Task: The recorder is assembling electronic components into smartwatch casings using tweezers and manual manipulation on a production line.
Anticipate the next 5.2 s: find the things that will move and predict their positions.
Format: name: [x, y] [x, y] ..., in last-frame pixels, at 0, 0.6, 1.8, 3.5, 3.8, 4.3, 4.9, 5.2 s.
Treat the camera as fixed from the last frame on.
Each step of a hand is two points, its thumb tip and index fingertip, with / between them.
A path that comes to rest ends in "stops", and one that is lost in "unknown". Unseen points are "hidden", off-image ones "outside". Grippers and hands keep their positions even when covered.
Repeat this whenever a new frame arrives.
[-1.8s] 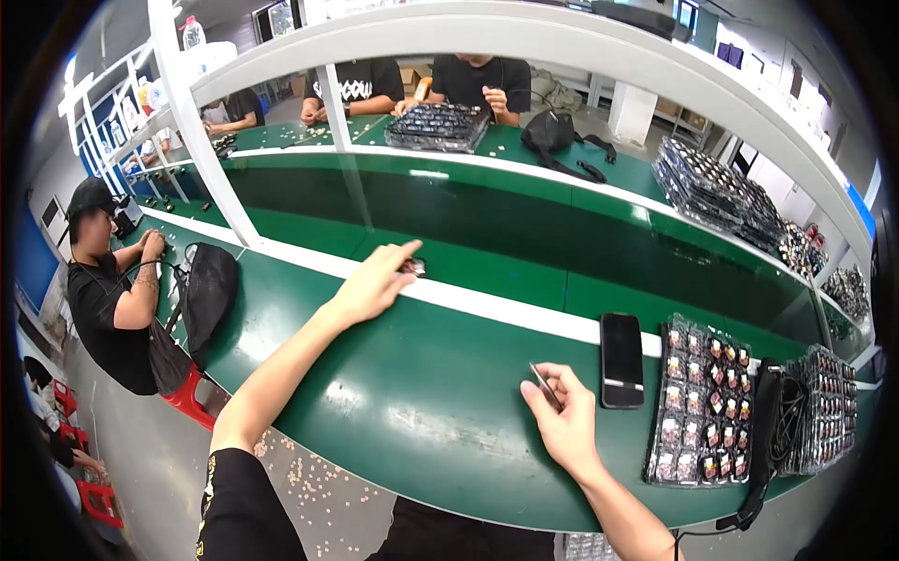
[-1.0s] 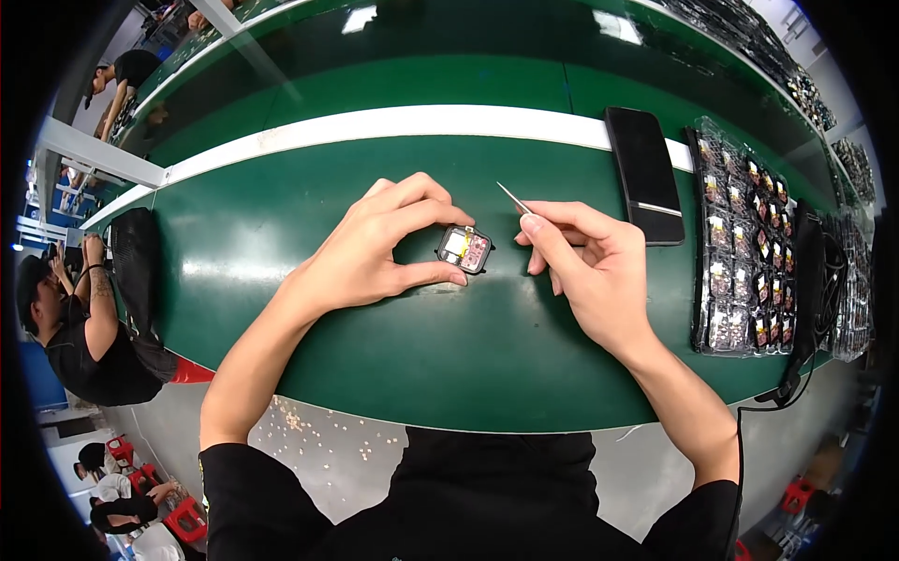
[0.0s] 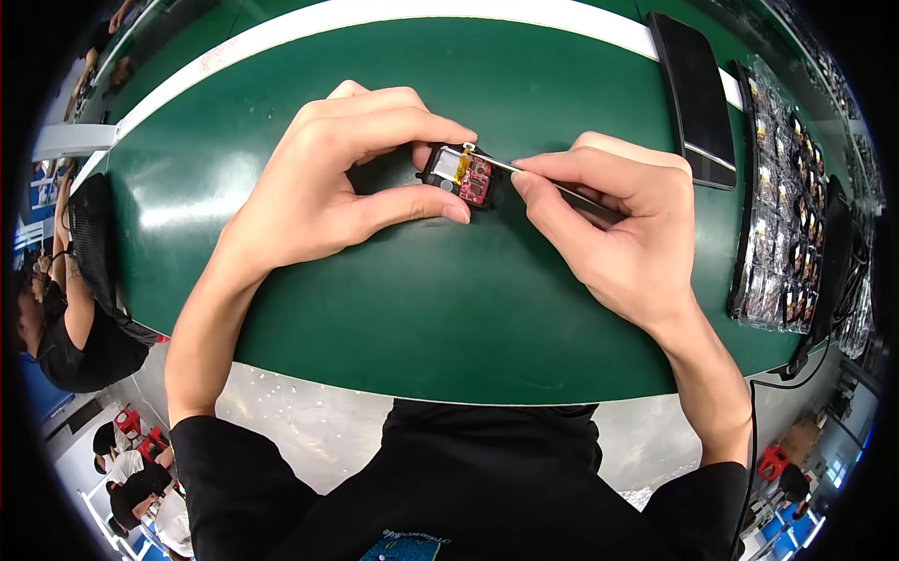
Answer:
left hand: [441, 224]/[468, 141] [440, 216]/[454, 136] [435, 233]/[458, 147] [436, 238]/[455, 150] [434, 239]/[454, 151] [429, 244]/[454, 148] [431, 240]/[457, 149] [434, 239]/[457, 151]

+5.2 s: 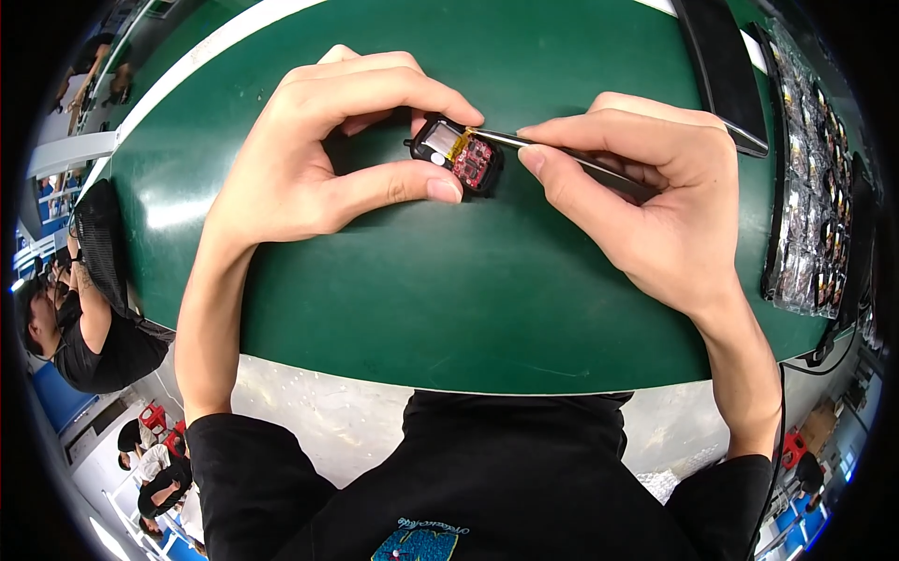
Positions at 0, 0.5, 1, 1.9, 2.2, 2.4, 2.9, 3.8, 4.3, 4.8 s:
metal tweezers: [559, 157] [564, 156] [567, 161] [572, 172] [564, 170] [565, 160] [568, 177] stops
left hand: [442, 214]/[461, 116] [441, 215]/[456, 112] [445, 216]/[459, 117] [444, 215]/[457, 120] [445, 219]/[455, 116] [445, 227]/[455, 117] [444, 241]/[455, 115] [427, 256]/[429, 119] [442, 239]/[447, 130] [444, 223]/[460, 131]
right hand: [544, 162]/[532, 138] [545, 159]/[533, 139] [561, 160]/[549, 140] [555, 166]/[546, 145] [549, 165]/[538, 138] [552, 159]/[541, 136] [552, 177]/[542, 156] [557, 173]/[543, 148] [554, 178]/[540, 158] [545, 173]/[534, 154]

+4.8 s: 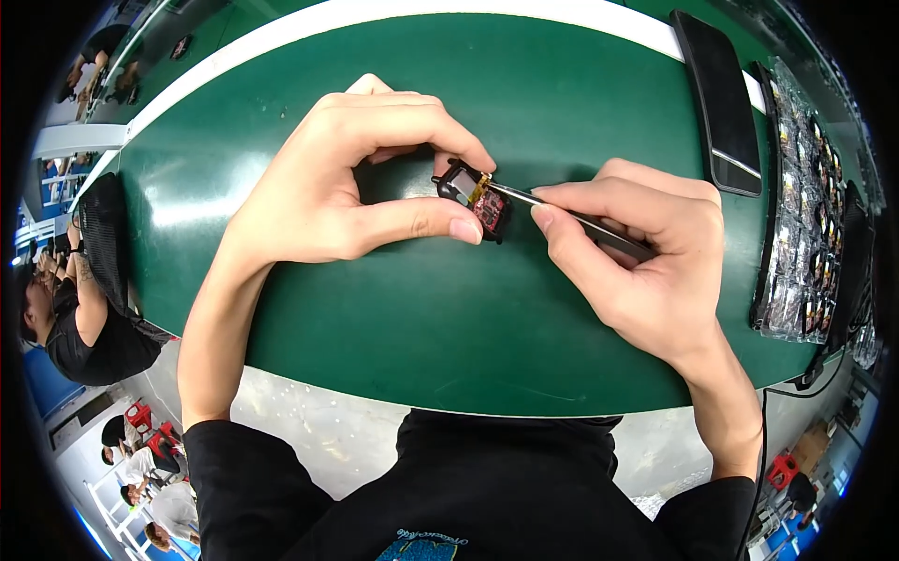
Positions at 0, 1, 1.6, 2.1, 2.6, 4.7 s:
open black smartwatch casing: [473, 199] [477, 183] [471, 183] [476, 168] stops
left hand: [458, 253]/[478, 167] [456, 220]/[497, 148] [454, 226]/[499, 146] [441, 226]/[490, 133] [436, 220]/[483, 124] [436, 223]/[490, 130]

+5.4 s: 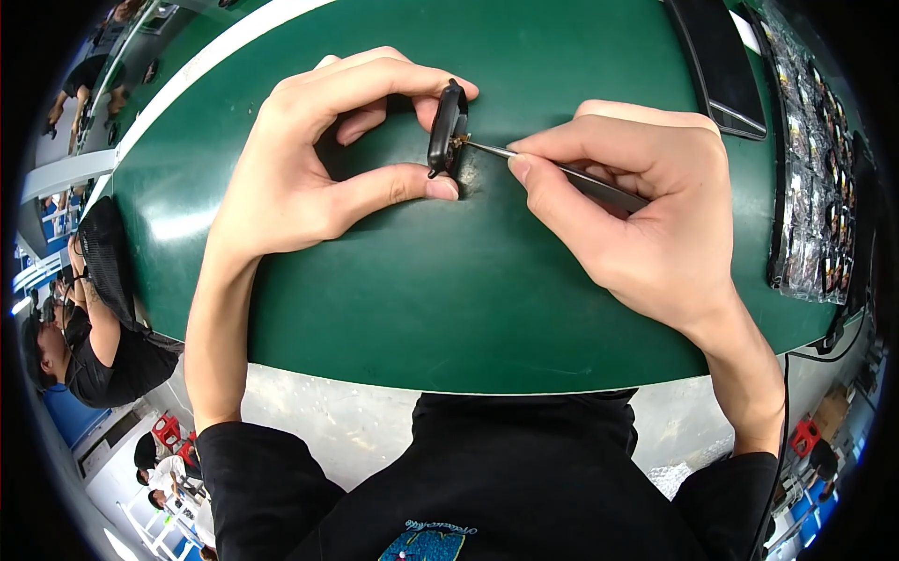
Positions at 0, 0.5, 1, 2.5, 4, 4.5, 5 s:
metal tweezers: [556, 170] [557, 166] [552, 172] [548, 172] [551, 172] [544, 167] [538, 168]
open black smartwatch casing: [448, 130] [448, 129] [445, 130] [446, 129] [444, 132] [428, 125] [433, 132]

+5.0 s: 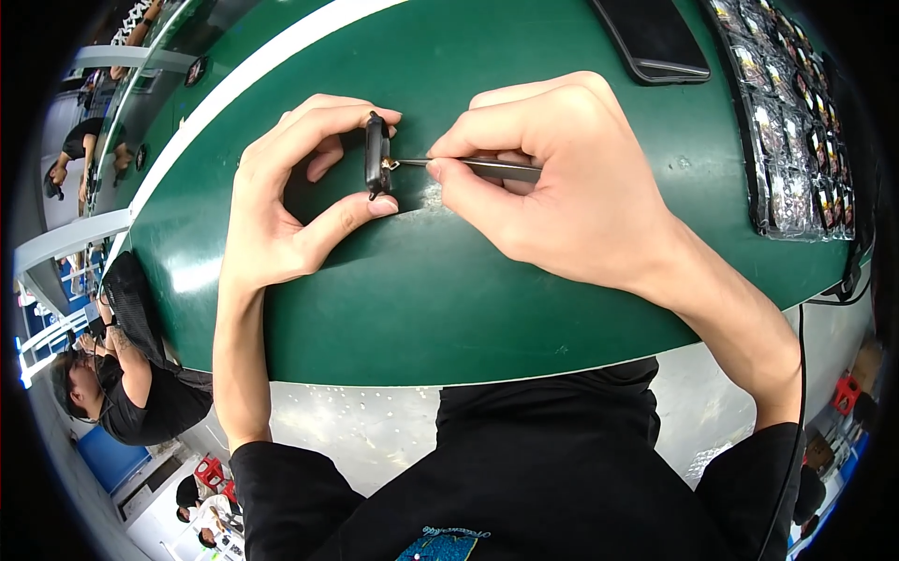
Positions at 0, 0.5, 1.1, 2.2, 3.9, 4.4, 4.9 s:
metal tweezers: [472, 165] [476, 162] [463, 147] [471, 150] [512, 57] [511, 96] [542, 173]
open black smartwatch casing: hidden [71, 190] [71, 190] [71, 190] [388, 327] [440, 215] [437, 192]
open black smartwatch casing: hidden hidden [158, 61] [229, 32] [229, 142] stops
right hand: [461, 165]/[451, 168] [461, 169]/[458, 158] [443, 157]/[440, 144] [451, 166]/[446, 151] [522, 77]/[510, 83] [527, 117]/[509, 109] [531, 178]/[521, 169]

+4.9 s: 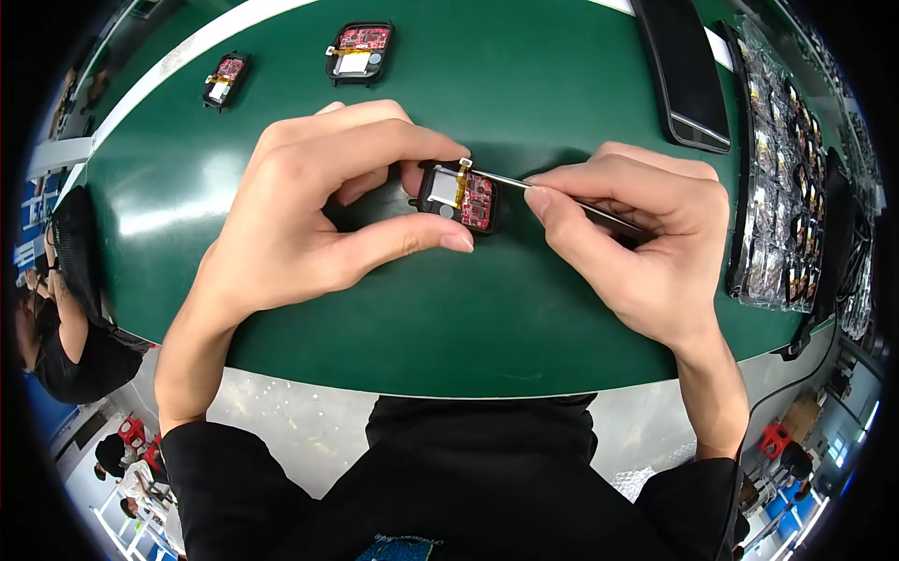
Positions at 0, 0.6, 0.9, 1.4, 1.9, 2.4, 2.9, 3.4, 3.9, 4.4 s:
metal tweezers: [559, 201] [563, 197] [555, 198] [549, 203] [551, 209] [552, 214] [550, 213] [552, 129] [484, 207] hidden
open black smartwatch casing: [458, 196] [456, 189] [457, 190] [444, 204] [446, 211] [446, 216] [446, 214] [449, 223] [512, 255] hidden
left hand: [437, 252]/[453, 155] [429, 238]/[441, 143] [426, 231]/[435, 145] [416, 265]/[430, 154] [423, 270]/[442, 156] [435, 270]/[445, 184] [433, 264]/[447, 178] [437, 256]/[460, 180] [391, 252]/[447, 148] [366, 95]/[357, 24]
right hand: [547, 202]/[540, 191] [545, 197]/[539, 169] [537, 199]/[530, 166] [533, 206]/[523, 187] [531, 211]/[525, 196] [532, 215]/[523, 200] [535, 213]/[522, 198] [565, 152]/[552, 131] [467, 249]/[489, 189] [777, 116]/[799, 119]

